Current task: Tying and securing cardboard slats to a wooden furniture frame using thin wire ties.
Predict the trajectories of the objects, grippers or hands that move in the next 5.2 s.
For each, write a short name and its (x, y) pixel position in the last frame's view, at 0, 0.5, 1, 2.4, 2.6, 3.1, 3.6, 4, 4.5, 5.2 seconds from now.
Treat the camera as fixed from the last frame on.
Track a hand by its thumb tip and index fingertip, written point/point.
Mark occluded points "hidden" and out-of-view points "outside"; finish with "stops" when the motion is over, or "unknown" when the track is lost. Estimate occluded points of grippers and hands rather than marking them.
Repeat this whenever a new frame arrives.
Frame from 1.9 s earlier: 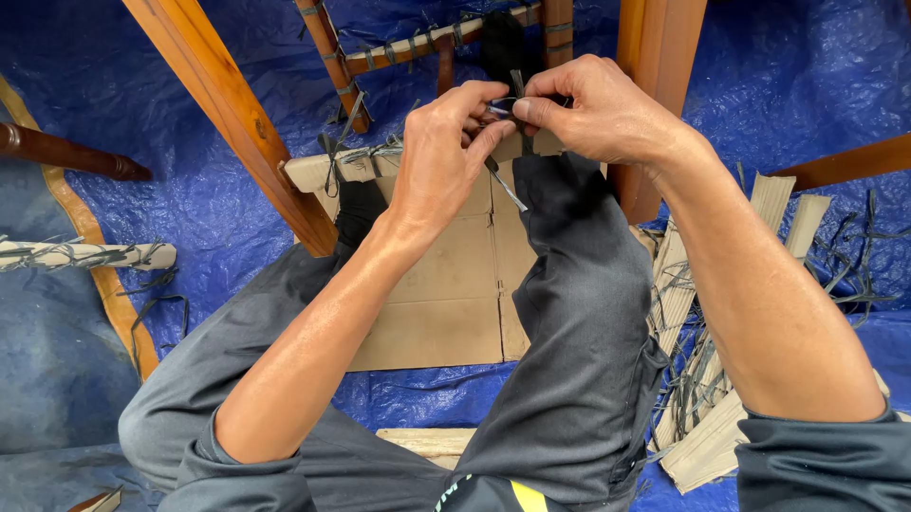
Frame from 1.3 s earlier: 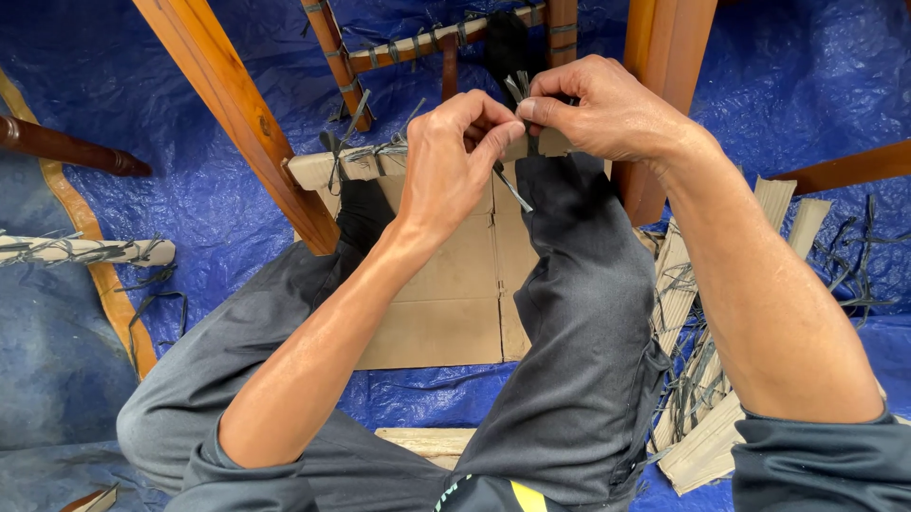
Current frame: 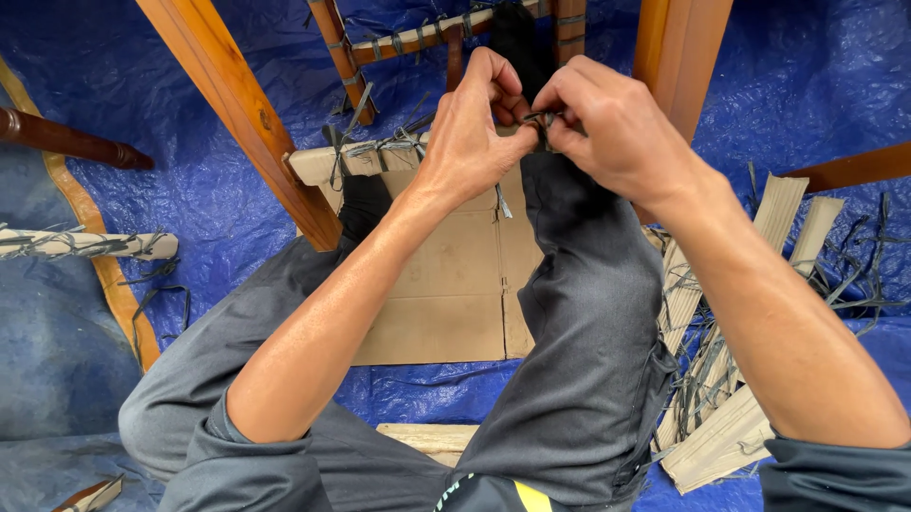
short gray tie strip: (541, 122) (551, 132) (556, 133) (567, 133) stops
long gray tie strip: hidden hidden hidden (672, 306) (674, 318) (656, 319) outside outside (570, 253) (592, 156)
left hand: (533, 131)/(512, 96) (534, 121)/(545, 114) (546, 124)/(540, 119) (462, 385)/(459, 370) (460, 392)/(458, 374) (467, 400)/(464, 379) (485, 429)/(485, 408) (467, 442)/(470, 422) (541, 111)/(538, 113) (610, 83)/(601, 89)
right hand: (554, 126)/(547, 107) (564, 124)/(559, 115) (556, 127)/(560, 117) (665, 326)/(673, 315) (673, 321)/(674, 325) (673, 321)/(657, 316) outside/(891, 340) outside (575, 221)/(562, 224) (595, 147)/(582, 145)

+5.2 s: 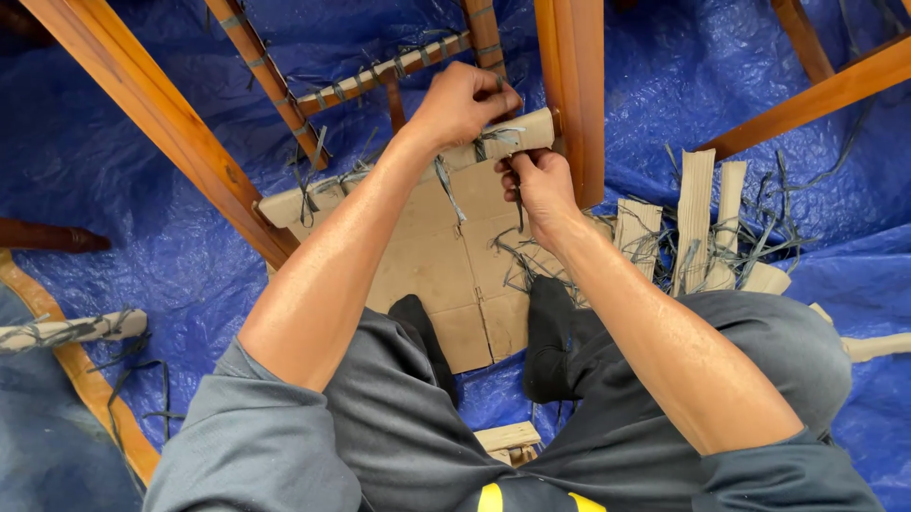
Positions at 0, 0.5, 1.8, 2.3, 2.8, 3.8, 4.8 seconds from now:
long gray tie strip: (515, 168) (518, 81) (527, 70) (528, 60) (509, 46) (531, 73) (524, 63)
left hand: (514, 102)/(509, 108) (519, 103)/(519, 96) (516, 103)/(505, 120) (513, 96)/(511, 112) (534, 69)/(545, 59) (521, 35)/(521, 23) (530, 75)/(530, 70)
right hand: (515, 159)/(503, 161) (549, 112)/(535, 135) outside unknown

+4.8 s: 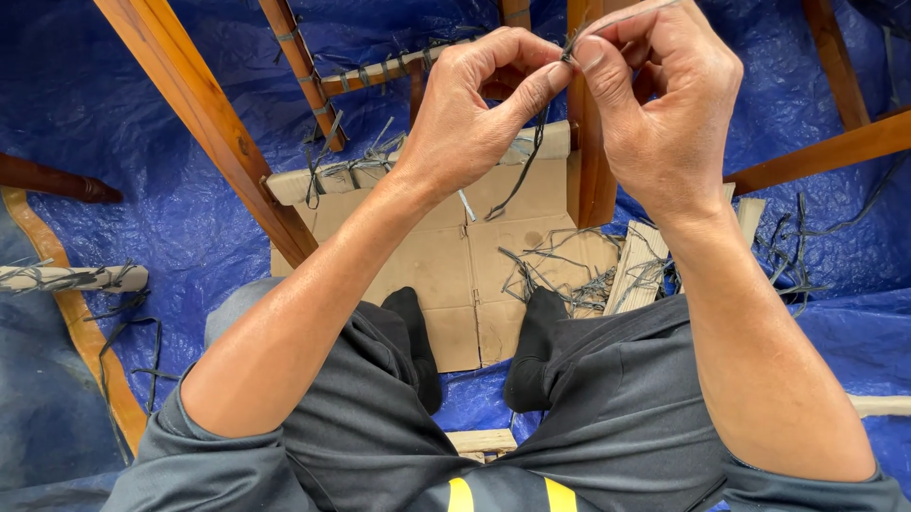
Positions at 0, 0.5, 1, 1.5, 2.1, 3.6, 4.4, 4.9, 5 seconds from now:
long gray tie strip: (561, 68) (583, 69) (573, 75) (565, 72) (571, 76) (577, 87) (559, 80) (531, 49) (521, 67)
left hand: (566, 80)/(566, 76) (583, 80)/(571, 88) (564, 91)/(554, 98) (555, 88)/(544, 91) (558, 91)/(556, 88) (572, 96)/(564, 100) (546, 64)/(555, 48) outside outside
right hand: (577, 45)/(591, 52) (639, 6)/(635, 24) (691, 8)/(688, 21) (587, 70)/(604, 60) (576, 79)/(590, 72) (619, 18)/(627, 31) (554, 106)/(553, 119) (593, 85)/(577, 104) (589, 108)/(568, 119)

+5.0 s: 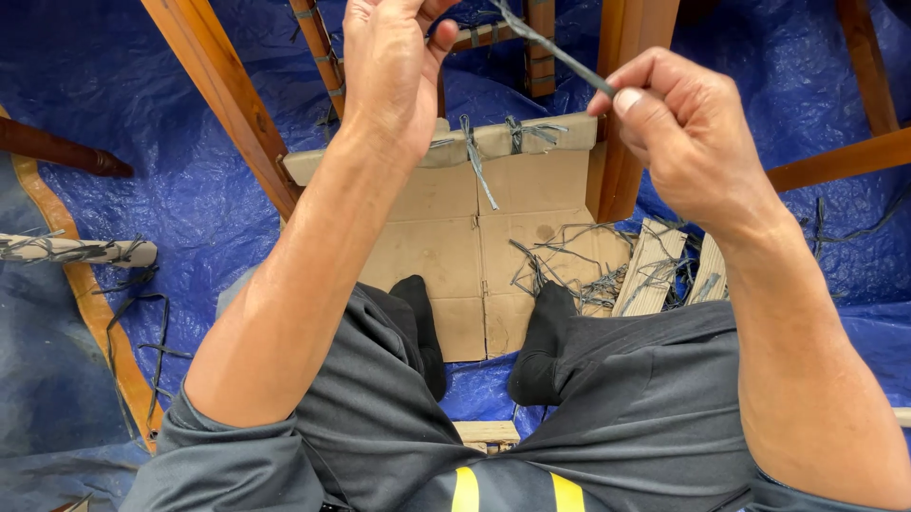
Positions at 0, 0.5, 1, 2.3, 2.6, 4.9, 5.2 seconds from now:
long gray tie strip: (552, 51) (548, 60) (560, 109) (550, 114) (594, 81) (570, 80) (575, 88)
left hand: outside outside outside/(558, 15) (580, 62)/(569, 86) (601, 68)/(585, 89) (574, 83)/(565, 96) (574, 102)/(570, 112)
right hand: (621, 98)/(598, 109) (618, 124)/(598, 136) (574, 178)/(552, 187) (510, 195)/(514, 202) (584, 192)/(581, 211) (532, 233)/(540, 252) (582, 129)/(578, 117)

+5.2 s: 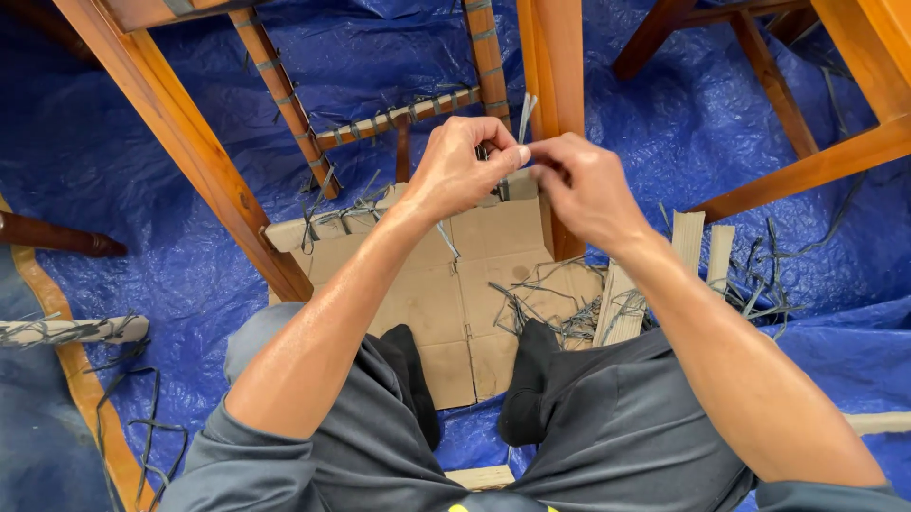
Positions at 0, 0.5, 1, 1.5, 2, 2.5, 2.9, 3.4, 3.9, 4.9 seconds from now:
long gray tie strip: (520, 142) (510, 173) (517, 141) (516, 165) (511, 155) (512, 169) (512, 175) (511, 173) (518, 171) (507, 172)
left hand: (519, 155)/(517, 162) (481, 207)/(470, 203) (534, 203)/(533, 205) (515, 145)/(500, 156) (524, 167)/(501, 153) (490, 158)/(501, 146) (511, 186)/(508, 160) (500, 165)/(503, 142) (508, 169)/(511, 160) (488, 225)/(492, 227)
right hand: (532, 174)/(527, 164) (516, 142)/(519, 162) (511, 148)/(509, 150) (527, 174)/(515, 176) (526, 161)/(523, 177) (515, 169)/(521, 183) (526, 179)/(520, 174) (527, 155)/(524, 157) (530, 152)/(528, 159) (521, 102)/(520, 108)

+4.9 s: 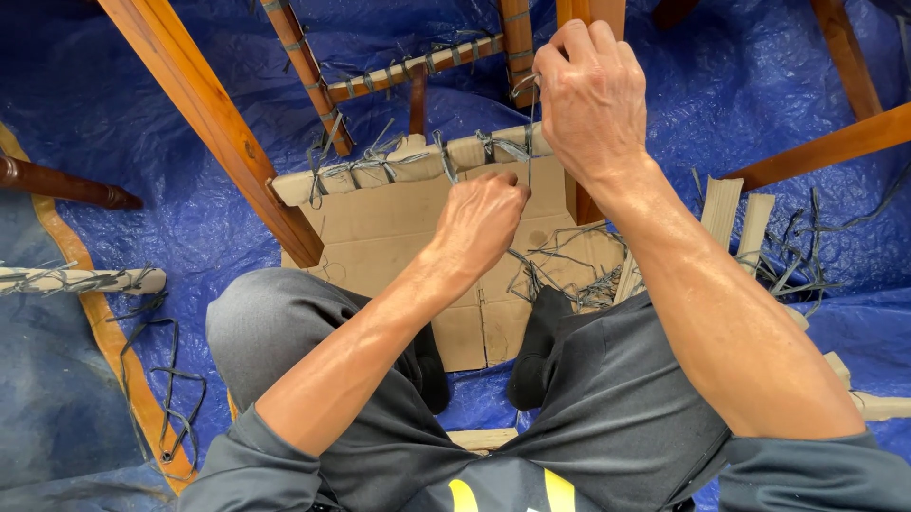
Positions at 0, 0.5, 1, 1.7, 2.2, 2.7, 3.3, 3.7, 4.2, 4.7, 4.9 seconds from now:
long gray tie strip: (530, 142) (527, 139) (527, 144) (543, 132) (550, 131) (542, 130) (533, 140) stops
left hand: (507, 199)/(510, 202) (524, 198)/(519, 209) (530, 109)/(514, 115) (528, 126)/(531, 122) (529, 133)/(531, 130) (526, 135)/(530, 133) (527, 132)/(531, 127) (518, 145)/(527, 131) (520, 146)/(522, 139) stops
right hand: (550, 63)/(548, 70) (543, 148)/(538, 144) (538, 157)/(531, 146) (545, 139)/(542, 137) (550, 133)/(555, 135) (546, 135)/(549, 138) (533, 147)/(529, 144) (537, 141)/(533, 143) (538, 141)/(533, 147) (538, 148)/(533, 147) (536, 151)/(530, 147)

